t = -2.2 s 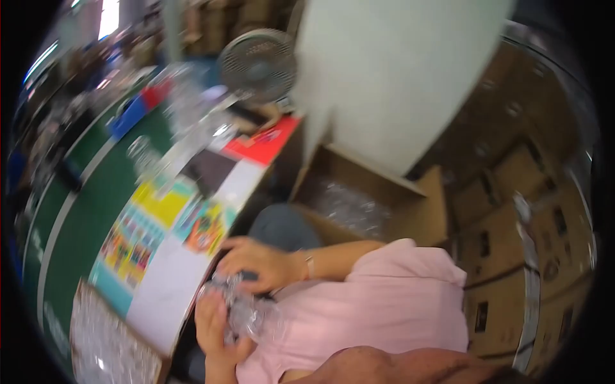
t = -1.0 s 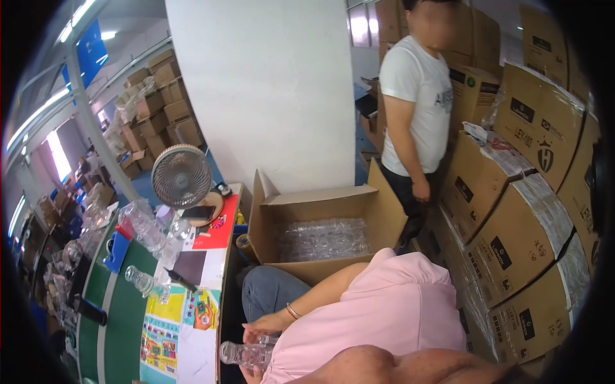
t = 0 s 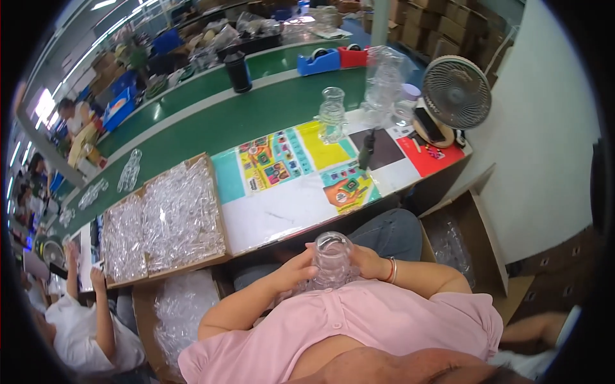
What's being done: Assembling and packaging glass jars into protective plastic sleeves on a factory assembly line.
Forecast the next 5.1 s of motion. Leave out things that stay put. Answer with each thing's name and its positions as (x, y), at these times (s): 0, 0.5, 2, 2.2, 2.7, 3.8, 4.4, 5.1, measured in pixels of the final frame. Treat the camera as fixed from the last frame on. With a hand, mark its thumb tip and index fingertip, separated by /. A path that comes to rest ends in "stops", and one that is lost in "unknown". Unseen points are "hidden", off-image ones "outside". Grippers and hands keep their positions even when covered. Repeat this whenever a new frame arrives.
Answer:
clear figure-shaped glass jar with arms: (332, 261) (334, 303) (241, 109) (238, 116) (217, 129) stops
left hand: (312, 271)/(331, 249) (329, 321)/(338, 269) (306, 239)/(290, 220) (306, 237)/(291, 219) (302, 238)/(292, 226) (250, 319)/(232, 303) (152, 382)/outside (225, 354)/(211, 354)
right hand: (347, 240)/(321, 252) (349, 274)/(318, 287) (263, 106)/(262, 117) (262, 106)/(265, 115) (271, 164)/(272, 164) (283, 258)/(284, 250) (272, 253)/(276, 247) (290, 262)/(297, 255)

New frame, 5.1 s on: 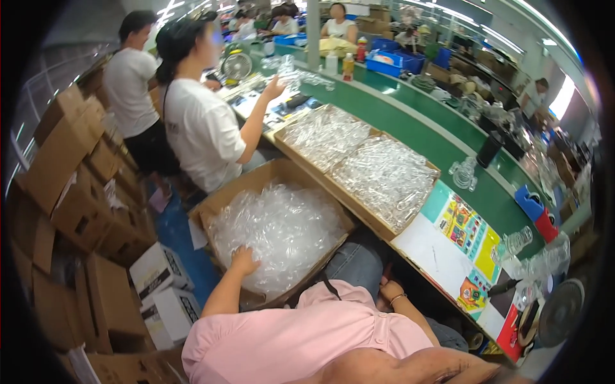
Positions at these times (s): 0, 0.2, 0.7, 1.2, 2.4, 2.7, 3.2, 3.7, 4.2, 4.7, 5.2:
black glue bottle with nozzle: (503, 287) (503, 287) (503, 287) (503, 287) (499, 301) (501, 293) (489, 294) (477, 283) (475, 283) (468, 284) (466, 281)
left hand: (259, 261)/(252, 247) (255, 233)/(249, 228) (323, 178)/(323, 169) (319, 137)/(312, 132) (433, 247)/(443, 238) (438, 255)/(451, 244) (419, 254)/(425, 244) (425, 247)/(426, 239) (420, 249)/(424, 241) (417, 241)/(419, 240) (414, 234)/(414, 237)
right hand: (380, 284)/(386, 287) (380, 288)/(383, 285) (383, 288)/(385, 296) (410, 321)/(414, 312) (490, 307)/(505, 301) (489, 299)/(502, 290) (477, 296)/(483, 290) (466, 281)/(478, 278) (462, 286)/(479, 279) (452, 287)/(469, 282) (452, 283)/(467, 279)

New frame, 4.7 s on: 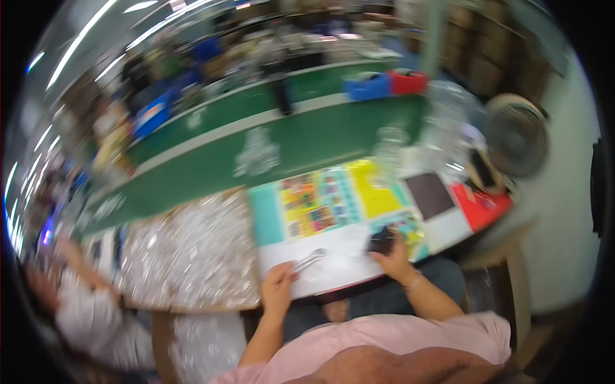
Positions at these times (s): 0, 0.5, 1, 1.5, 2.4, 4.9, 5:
left hand: (291, 270)/(293, 264) (283, 266)/(287, 264) (298, 265)/(298, 265) (307, 268)/(302, 260) (294, 274)/(294, 263) (301, 273)/(302, 263) (301, 273)/(302, 263)
right hand: (371, 255)/(382, 233) (365, 258)/(377, 234) (374, 254)/(387, 230) (379, 249)/(393, 225) (368, 256)/(383, 231) stops

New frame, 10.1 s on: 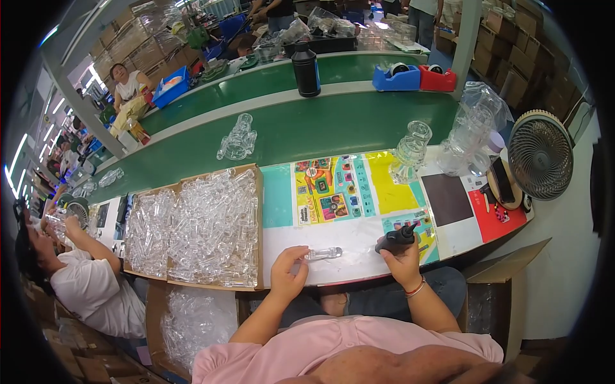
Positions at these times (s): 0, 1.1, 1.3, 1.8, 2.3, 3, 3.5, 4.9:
black glue bottle with nozzle: (396, 240) (397, 239) (396, 240) (405, 236) (417, 223) (400, 205) (420, 220) (382, 279)
small clear arm-shaped piece: (323, 253) (321, 253) (316, 253) (313, 252) (319, 240) (322, 248) (330, 258) (339, 267)
left hand: (304, 261)/(308, 251) (303, 260)/(305, 249) (299, 259)/(301, 248) (300, 255)/(302, 247) (299, 248)/(298, 237) (317, 263)/(308, 246) (323, 277)/(311, 259) (332, 290)/(320, 278)
right hand: (383, 253)/(397, 228) (383, 253)/(397, 229) (383, 253)/(398, 230) (391, 248)/(405, 229) (414, 240)/(420, 213) (422, 207)/(415, 193) (447, 209)/(430, 209) (389, 286)/(400, 254)

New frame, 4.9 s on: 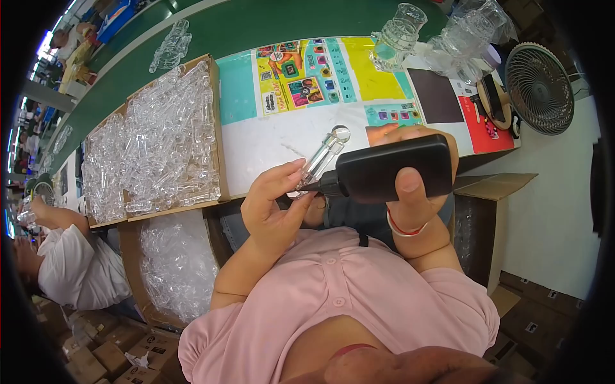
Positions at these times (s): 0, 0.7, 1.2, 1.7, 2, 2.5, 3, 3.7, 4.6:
black glue bottle with nozzle: (389, 171) (385, 189) (377, 216) (371, 240) (369, 241) (382, 224) (395, 117) (401, 122) (402, 128)
small clear arm-shaped piece: (320, 160) (314, 164) (313, 173) (310, 193) (316, 191) (306, 180) (305, 146) (314, 75) (323, 67)
left hand: (313, 192)/(297, 175) (310, 191)/(300, 173) (308, 193)/(301, 170) (309, 206)/(292, 174) (307, 202)/(286, 174) (307, 198)/(286, 181) (310, 148)/(292, 124) (330, 112)/(317, 85) (196, 147)/(192, 136)
right hand: (405, 180)/(409, 138) (379, 213)/(404, 161) (362, 243)/(396, 208) (367, 263)/(399, 245) (370, 253)/(395, 251) (376, 260)/(410, 218) (417, 102)/(403, 100) (411, 110)/(398, 110) (413, 114)/(396, 113)

